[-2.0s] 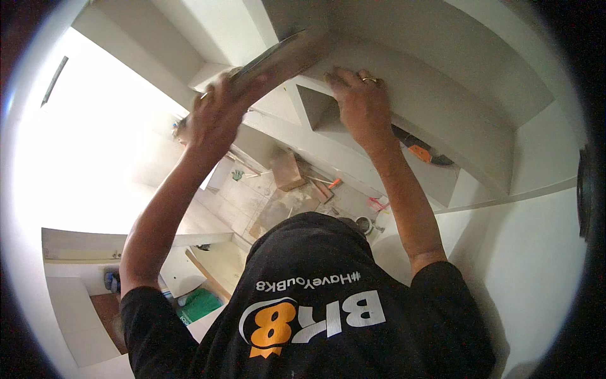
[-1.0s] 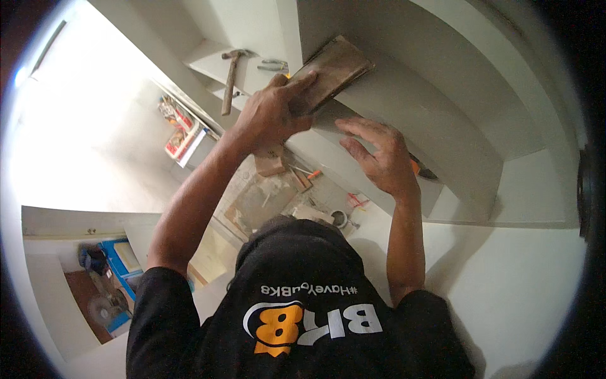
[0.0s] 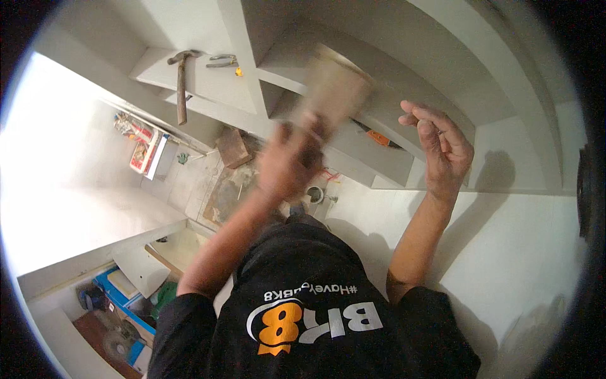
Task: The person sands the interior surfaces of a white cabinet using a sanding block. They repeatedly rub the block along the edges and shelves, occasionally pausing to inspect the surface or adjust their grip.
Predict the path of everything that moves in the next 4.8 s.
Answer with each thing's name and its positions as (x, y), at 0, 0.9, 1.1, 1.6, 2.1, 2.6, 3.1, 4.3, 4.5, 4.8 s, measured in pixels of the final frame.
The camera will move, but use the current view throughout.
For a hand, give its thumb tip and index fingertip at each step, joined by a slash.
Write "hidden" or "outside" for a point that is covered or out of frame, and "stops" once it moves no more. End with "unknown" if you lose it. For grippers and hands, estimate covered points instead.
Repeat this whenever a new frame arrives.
wooden sanding block with black sandpaper: (324, 106) (263, 124) (221, 151) (221, 148) (226, 136) (211, 112) (242, 167) (203, 45) (219, 33) (208, 39)
left hand: (315, 162)/(319, 119) (263, 170)/(263, 137) (233, 182)/(213, 153) (240, 185)/(215, 156) (243, 173)/(215, 142) (227, 173)/(200, 119) (202, 165)/(270, 150) (217, 106)/(141, 33) (245, 75)/outside (220, 77)/(148, 3)
right hand: (422, 122)/(414, 107) (424, 142)/(441, 131) (306, 132)/(325, 96) (336, 36)/outside outside outside (344, 83)/(376, 42) outside outside outside

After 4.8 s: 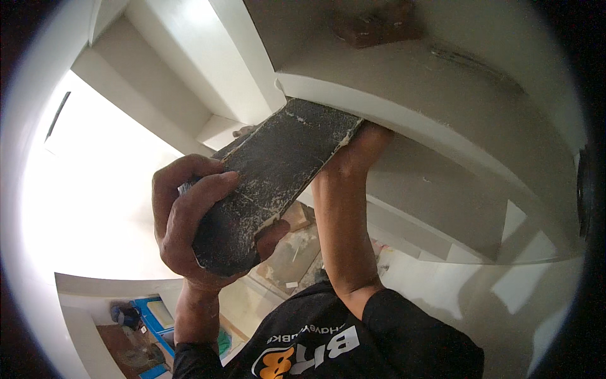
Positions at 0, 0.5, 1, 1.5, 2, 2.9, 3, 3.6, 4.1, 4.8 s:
wooden sanding block with black sandpaper: (276, 175) (280, 187) (282, 181) (300, 182) (283, 191) (336, 184) (328, 198) (278, 204) (287, 175) (307, 207)
left hand: (289, 217)/(237, 169) (284, 243)/(234, 207) (282, 223)/(250, 196) (288, 226)/(259, 200) (294, 206)/(269, 175) (342, 221)/(333, 191) (332, 246)/(320, 222) (300, 249)/(253, 222) (293, 221)/(260, 192) (235, 276)/(264, 164)
right hand: (391, 101)/(350, 79) (388, 113)/(359, 99) (387, 118)/(359, 102) (388, 111)/(359, 97) (387, 110)/(359, 96) (438, 116)/(412, 95) (436, 118)/(410, 97) (408, 115)/(380, 97) (388, 118)/(359, 102) (391, 135)/(378, 121)

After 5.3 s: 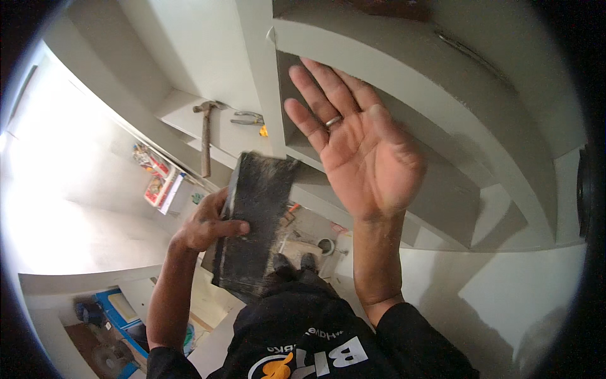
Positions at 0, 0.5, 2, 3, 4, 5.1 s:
wooden sanding block with black sandpaper: (256, 223) (237, 218) (346, 170) (326, 218) (290, 187) (308, 185)
left hand: (248, 227)/(253, 200) (233, 222)/(255, 202) (295, 50)/(373, 54) (292, 84)/(360, 86) (257, 56)/(327, 59) (301, 80)/(314, 76)
right hand: (383, 101)/(335, 61) (410, 102)/(336, 50) (481, 114)/(492, 86) (484, 129)/(498, 102) (348, 99)/(342, 46) (335, 100)/(333, 67)

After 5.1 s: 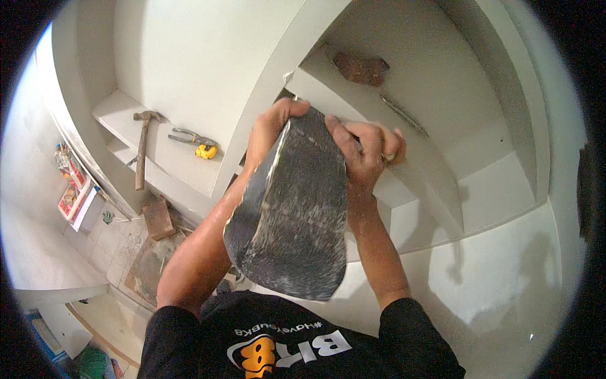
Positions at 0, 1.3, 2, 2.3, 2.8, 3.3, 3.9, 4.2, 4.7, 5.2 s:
wooden sanding block with black sandpaper: (295, 204) (264, 219) (252, 236) (293, 206) (308, 186) (288, 194) (285, 185) (280, 197) (293, 212) (332, 186)
left hand: (306, 128)/(308, 126) (282, 131)/(285, 122) (275, 164)/(284, 153) (272, 188)/(295, 194) (307, 171)/(311, 160) (292, 185)/(295, 151) (281, 183)/(280, 143) (280, 192)/(274, 152) (295, 194)/(291, 153) (322, 208)/(327, 169)
right hand: (324, 147)/(330, 125) (299, 168)/(308, 135) (293, 204)/(296, 174) (310, 175)/(316, 150) (320, 176)/(331, 143) (305, 168)/(313, 142) (296, 158)/(307, 129) (292, 159)/(303, 133) (301, 173)/(307, 152) (330, 161)/(336, 143)

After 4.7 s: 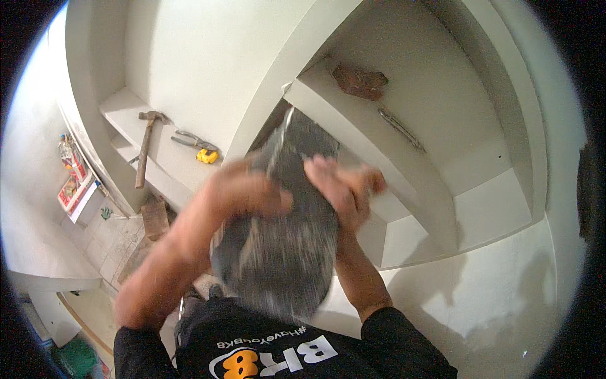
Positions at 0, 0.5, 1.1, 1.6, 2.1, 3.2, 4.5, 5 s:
wooden sanding block with black sandpaper: (284, 218) (328, 193) (362, 213) (375, 229) (320, 228) (297, 220) (229, 239) (228, 241)
left hand: (286, 199)/(284, 155) (315, 215)/(321, 174) (364, 228)/(374, 198) (377, 231)/(384, 198) (322, 205)/(326, 175) (304, 206)/(304, 165) (201, 252)/(222, 226) (199, 259)/(222, 231)
right hand: (296, 178)/(303, 155) (327, 166)/(334, 147) (359, 190)/(369, 184) (372, 205)/(383, 196) (341, 185)/(345, 170) (313, 162)/(320, 140) (322, 126)/(328, 89) (333, 135)/(347, 110)

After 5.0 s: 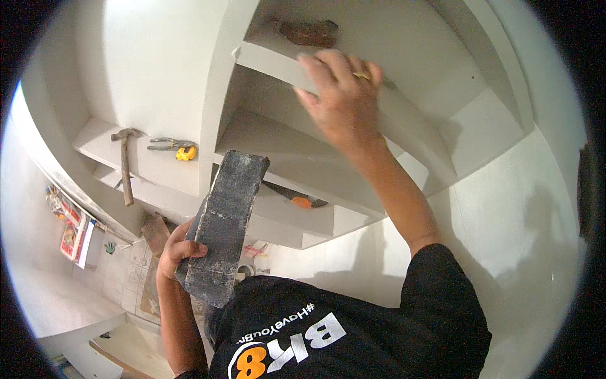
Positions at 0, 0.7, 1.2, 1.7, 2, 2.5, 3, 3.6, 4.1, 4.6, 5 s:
wooden sanding block with black sandpaper: (225, 227) (265, 216) (359, 213) (372, 192) (327, 159) (212, 228) (173, 244) (182, 174) (265, 80) (282, 61) (309, 89)
small brown wooden hand plane: (309, 33) (309, 33) (309, 33) (309, 33) (309, 33) (309, 33) (309, 33) (374, 58) (377, 71) stops
left hand: (200, 252)/(217, 220) (234, 242)/(255, 204) (363, 206)/(359, 193) (370, 174)/(368, 177) (316, 132)/(319, 137) (202, 264)/(210, 228) (182, 277)/(187, 246) (201, 256)/(159, 194) (245, 142)/(249, 81) (270, 106)/(269, 59) (292, 152)/(300, 97)
right hand: (300, 93)/(307, 65) (408, 152)/(424, 145) (393, 165)/(350, 145) (411, 155)/(362, 130) (372, 129)/(315, 114) (275, 67)/(273, 46) (305, 59)/(304, 51) (351, 75)/(357, 63) (320, 106)/(325, 81) (318, 104)/(324, 83) (326, 114)/(351, 84)

